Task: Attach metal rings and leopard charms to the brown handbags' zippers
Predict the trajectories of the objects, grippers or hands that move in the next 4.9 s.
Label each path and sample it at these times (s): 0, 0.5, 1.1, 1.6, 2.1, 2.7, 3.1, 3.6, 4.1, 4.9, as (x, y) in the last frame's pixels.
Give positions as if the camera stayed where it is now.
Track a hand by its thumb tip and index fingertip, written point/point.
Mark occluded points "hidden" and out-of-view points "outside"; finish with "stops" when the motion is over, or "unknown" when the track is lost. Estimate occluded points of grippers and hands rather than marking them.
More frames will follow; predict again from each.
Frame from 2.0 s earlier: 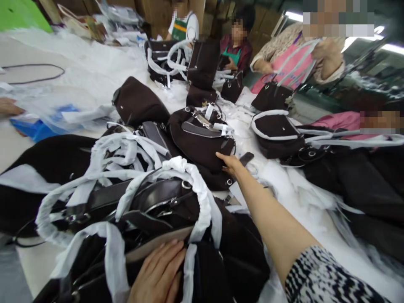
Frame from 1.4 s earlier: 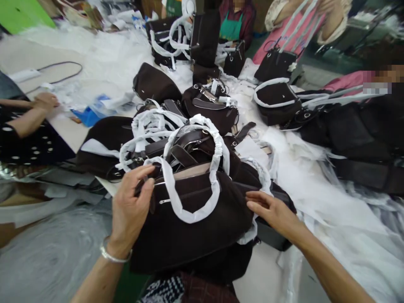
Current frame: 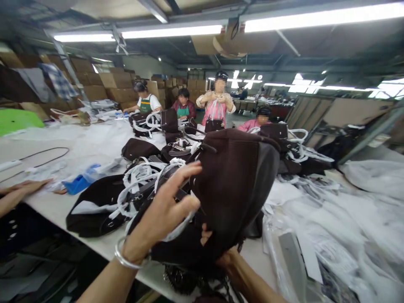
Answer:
brown handbag with wrapped handles: (218, 195) (195, 235) (182, 225) (184, 230) (178, 227) stops
leopard charm with metal ring and braided strap: hidden hidden (231, 278) (232, 279) (260, 253) (238, 250) (231, 247) (224, 244) stops

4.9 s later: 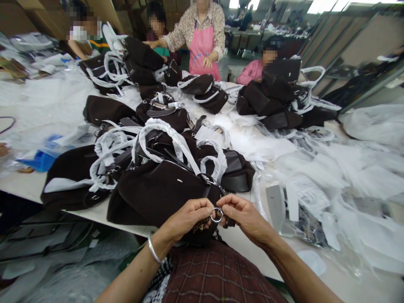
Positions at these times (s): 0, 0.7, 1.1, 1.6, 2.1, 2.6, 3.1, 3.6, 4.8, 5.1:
leopard charm with metal ring and braided strap: (211, 220) (227, 221) (227, 221) (233, 220) (220, 195) (216, 192) stops
left hand: (215, 209)/(213, 217) (228, 214)/(225, 220) (228, 212)/(224, 218) (210, 192)/(207, 196) (211, 183)/(210, 182) (210, 181)/(210, 181) stops
right hand: (222, 207)/(219, 206) (229, 217)/(226, 215) (231, 217)/(227, 218) (229, 203)/(226, 213) (220, 184)/(220, 190) (217, 182)/(217, 188) (215, 178)/(218, 184) (213, 179)/(216, 185) stops

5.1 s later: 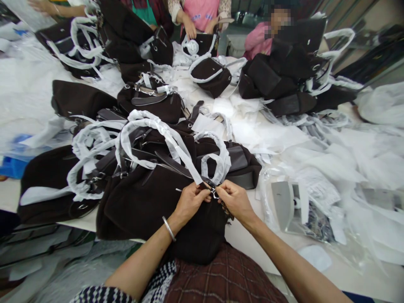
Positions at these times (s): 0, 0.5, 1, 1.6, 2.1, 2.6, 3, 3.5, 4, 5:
leopard charm with metal ring and braided strap: (222, 204) (219, 205) (213, 217) (213, 225) (212, 231) (209, 219) (200, 226) (198, 214) (201, 210) (202, 209)
left hand: (211, 190)/(211, 189) (212, 191)/(212, 190) (208, 197)/(207, 194) (213, 217)/(210, 219) (213, 226)/(210, 225) (214, 226)/(209, 229) (207, 219)/(204, 223) (210, 216)/(202, 214) (211, 216)/(202, 198) (267, 276)/(255, 292)
right hand: (217, 188)/(220, 196) (214, 191)/(218, 200) (221, 216)/(220, 208) (217, 228)/(220, 223) (220, 241)/(226, 235) (207, 253)/(206, 240) (237, 240)/(231, 233) (265, 197)/(267, 195) (265, 204)/(267, 207) (275, 205)/(278, 211)

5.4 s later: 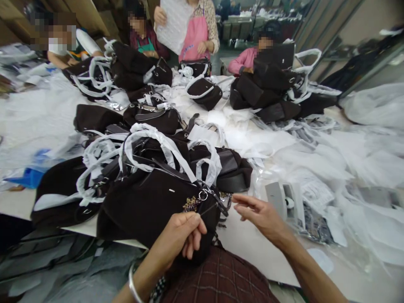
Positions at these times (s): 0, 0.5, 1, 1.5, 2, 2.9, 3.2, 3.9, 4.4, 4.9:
thin clear plastic loop fastener: (210, 209) (216, 195) (205, 205) (212, 201) (211, 200) (220, 171) (217, 170) (209, 181) hidden hidden
left hand: (200, 213)/(202, 232) (206, 223)/(205, 232) (192, 206)/(193, 205) (194, 206)/(194, 205) (195, 201)/(200, 200) (196, 200)/(197, 200) (196, 198)/(196, 197) (200, 196)/(194, 197) (201, 198)/(200, 199) (198, 197)/(198, 200)
right hand: (239, 207)/(236, 200) (223, 193)/(222, 191) (211, 207)/(211, 213) (207, 204)/(208, 210) (207, 201)/(207, 207) (211, 192)/(214, 196) (207, 189)/(212, 195) (206, 193)/(200, 194) (205, 198)/(204, 199) (203, 195)/(200, 194)

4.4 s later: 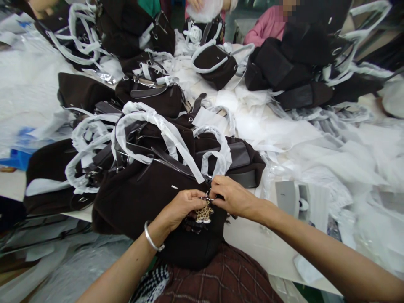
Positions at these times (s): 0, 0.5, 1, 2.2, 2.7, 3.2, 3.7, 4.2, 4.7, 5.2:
leopard charm with metal ring and braided strap: (204, 213) (198, 212) (201, 211) (202, 214) (203, 214) (205, 214) (202, 212) (204, 213) (200, 223) (205, 214)
left hand: (210, 202)/(208, 200) (207, 201)/(207, 202) (206, 200)/(206, 197) (201, 200)/(207, 200) (201, 203)/(208, 202) (205, 204)/(207, 203) (202, 201)/(209, 198) (200, 201)/(204, 204) (207, 201)/(208, 205) (207, 203)/(206, 202)
right hand: (214, 199)/(213, 200) (213, 199)/(209, 198) (215, 197)/(214, 202) (213, 200)/(211, 207) (216, 202)/(213, 208) (214, 202)/(211, 208) (212, 203)/(208, 207) (213, 205)/(211, 203) (214, 206)/(214, 211) (218, 201)/(222, 208)

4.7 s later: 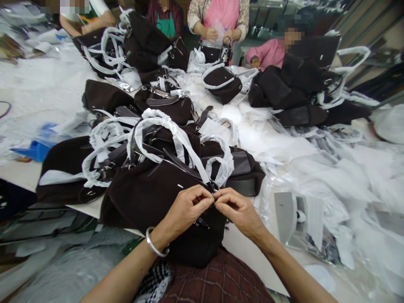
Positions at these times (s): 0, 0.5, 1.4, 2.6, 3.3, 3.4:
left hand: (211, 197)/(212, 202) (210, 203)/(209, 202) (206, 202)/(210, 203) (206, 199)/(208, 202) (204, 193)/(205, 197) (203, 191)/(205, 197)
right hand: (217, 203)/(217, 208) (220, 201)/(223, 207) (217, 203)/(215, 210) (213, 204)/(210, 209) (214, 202)/(214, 203) (218, 199)/(217, 198)

